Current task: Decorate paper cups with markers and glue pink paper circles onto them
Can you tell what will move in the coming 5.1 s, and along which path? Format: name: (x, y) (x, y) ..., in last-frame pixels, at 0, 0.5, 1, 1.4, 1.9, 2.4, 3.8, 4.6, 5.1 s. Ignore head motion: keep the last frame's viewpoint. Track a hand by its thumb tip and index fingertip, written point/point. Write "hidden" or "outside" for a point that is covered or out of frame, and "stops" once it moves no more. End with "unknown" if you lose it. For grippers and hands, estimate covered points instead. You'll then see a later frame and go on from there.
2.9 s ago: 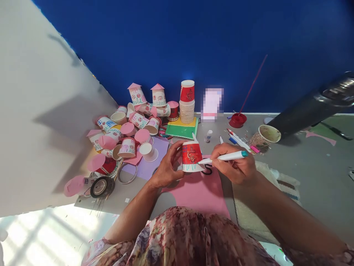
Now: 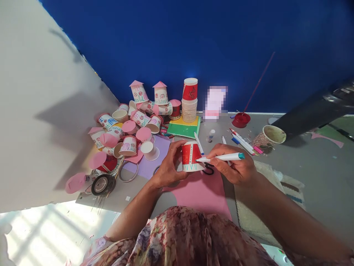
white marker with teal end: (221, 157) (227, 155) (231, 151) (233, 153) (234, 150) (237, 148) (230, 157) (229, 156) (224, 157)
right hand: (213, 159)/(208, 163) (219, 155)/(214, 161) (224, 151)/(218, 156) (225, 151)/(219, 158) (226, 148)/(221, 155) (229, 146)/(224, 155) (221, 156)/(215, 164) (220, 156)/(214, 162) (214, 157)/(210, 162)

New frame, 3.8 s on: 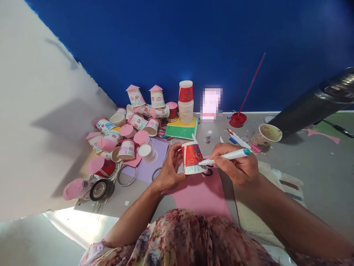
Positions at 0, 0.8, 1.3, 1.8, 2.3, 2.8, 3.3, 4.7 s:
red and white paper cup: (193, 158) (193, 158) (193, 160) (192, 161) (190, 161) (189, 163) (188, 164) (184, 164)
white marker with teal end: (225, 157) (225, 157) (220, 158) (217, 161) (217, 159) (212, 162) (212, 161) (198, 156)
left hand: (192, 176)/(185, 147) (190, 176)/(185, 147) (190, 175)/(186, 147) (193, 178)/(187, 148) (196, 179)/(188, 147) (197, 178)/(190, 149) (198, 179)/(190, 148) (193, 189)/(178, 142)
right hand: (216, 157)/(211, 165) (216, 157)/(210, 163) (210, 158)/(206, 163) (208, 161)/(205, 166) (208, 161)/(204, 166) (203, 163)/(200, 166) (203, 161)/(199, 166) (194, 183)/(189, 145)

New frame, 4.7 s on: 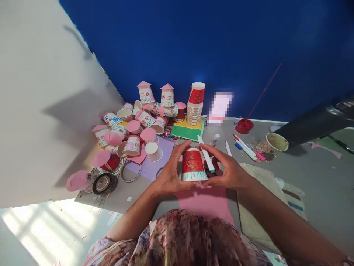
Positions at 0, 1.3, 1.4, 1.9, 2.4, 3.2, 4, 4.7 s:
red and white paper cup: (193, 164) (195, 158) (195, 157) (194, 160) (194, 162) (195, 156) (195, 148) (155, 159)
white marker with teal end: (207, 157) (239, 160) (234, 161) (226, 164) (221, 171) (232, 159) (251, 148) (199, 171)
left hand: (202, 190)/(190, 142) (193, 172)/(191, 144) (194, 173)/(191, 144) (199, 176)/(192, 146) (198, 177)/(194, 148) (198, 171)/(192, 145) (198, 163)/(185, 139) (147, 162)/(168, 153)
right hand: (201, 184)/(199, 146) (229, 160)/(221, 161) (225, 162)/(217, 163) (217, 165)/(212, 166) (213, 173)/(207, 174) (223, 159)/(218, 154) (238, 145)/(230, 145) (201, 171)/(190, 166)

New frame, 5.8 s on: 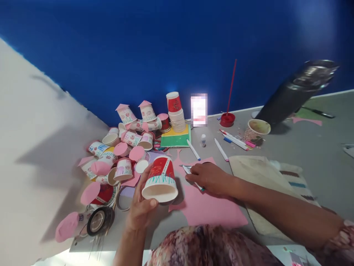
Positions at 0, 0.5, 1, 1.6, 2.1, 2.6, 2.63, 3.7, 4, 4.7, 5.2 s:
red and white paper cup: (161, 178) (171, 183) (180, 180) (179, 168) (180, 164) (179, 161) (178, 161) (177, 160) (177, 160) (175, 159) (170, 159)
left hand: (155, 199)/(156, 167) (175, 208)/(160, 170) (179, 200)/(172, 162) (179, 183)/(171, 153) (184, 176)/(168, 155) (181, 174)/(167, 153) (181, 174)/(167, 153) (181, 172)/(167, 152) (181, 172)/(166, 152) (180, 171)/(164, 152) (177, 169)/(159, 153)
right hand: (200, 182)/(190, 180) (195, 206)/(183, 153) (188, 195)/(179, 159) (220, 150)/(223, 146) (226, 145)/(219, 141) (218, 151)/(214, 148) (218, 151)/(214, 149) (226, 151)/(216, 144) (227, 152)/(220, 142) (218, 152)/(217, 150) (220, 149)/(218, 150)

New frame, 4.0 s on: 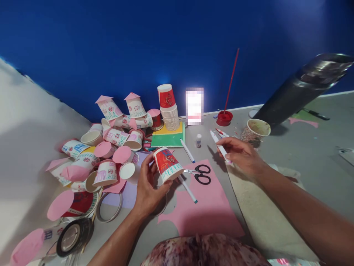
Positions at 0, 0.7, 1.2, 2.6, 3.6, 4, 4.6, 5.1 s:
red and white paper cup: (168, 165) (166, 164) (160, 164) (157, 163) (173, 170) (162, 164) (161, 165) (163, 167)
white marker with teal end: (188, 189) (188, 189) (188, 189) (191, 198) (208, 155) (194, 185) (190, 192) (188, 202)
white marker with pink end: (221, 149) (218, 149) (217, 156) (216, 154) stops
left hand: (172, 180)/(156, 155) (172, 179)/(153, 156) (167, 177)/(147, 157) (164, 173)/(143, 153) (174, 186)/(163, 158) (169, 177)/(150, 156) (165, 179)/(147, 156) (167, 179)/(149, 157)
right hand: (224, 156)/(216, 145) (213, 155)/(213, 153) (216, 152)/(214, 153) (188, 187)/(189, 188) (206, 151)/(206, 155) (194, 181)/(187, 182) (194, 187)/(188, 191) (192, 162)/(189, 160)

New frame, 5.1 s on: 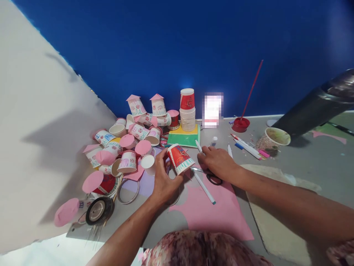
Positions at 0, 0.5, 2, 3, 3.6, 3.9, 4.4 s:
red and white paper cup: (180, 160) (183, 162) (185, 171) (187, 169) stops
white marker with blue end: (200, 148) (235, 158) (211, 189) (220, 182) (220, 181) (225, 178) (226, 174)
left hand: (183, 171)/(169, 149) (189, 175)/(175, 151) (189, 181)/(182, 155) (194, 180)/(180, 153) stops
right hand: (206, 160)/(202, 158) (227, 151)/(226, 156) (202, 188)/(201, 191) (210, 180)/(208, 184) (211, 178)/(210, 183) (213, 177)/(212, 180) (214, 174)/(214, 176)

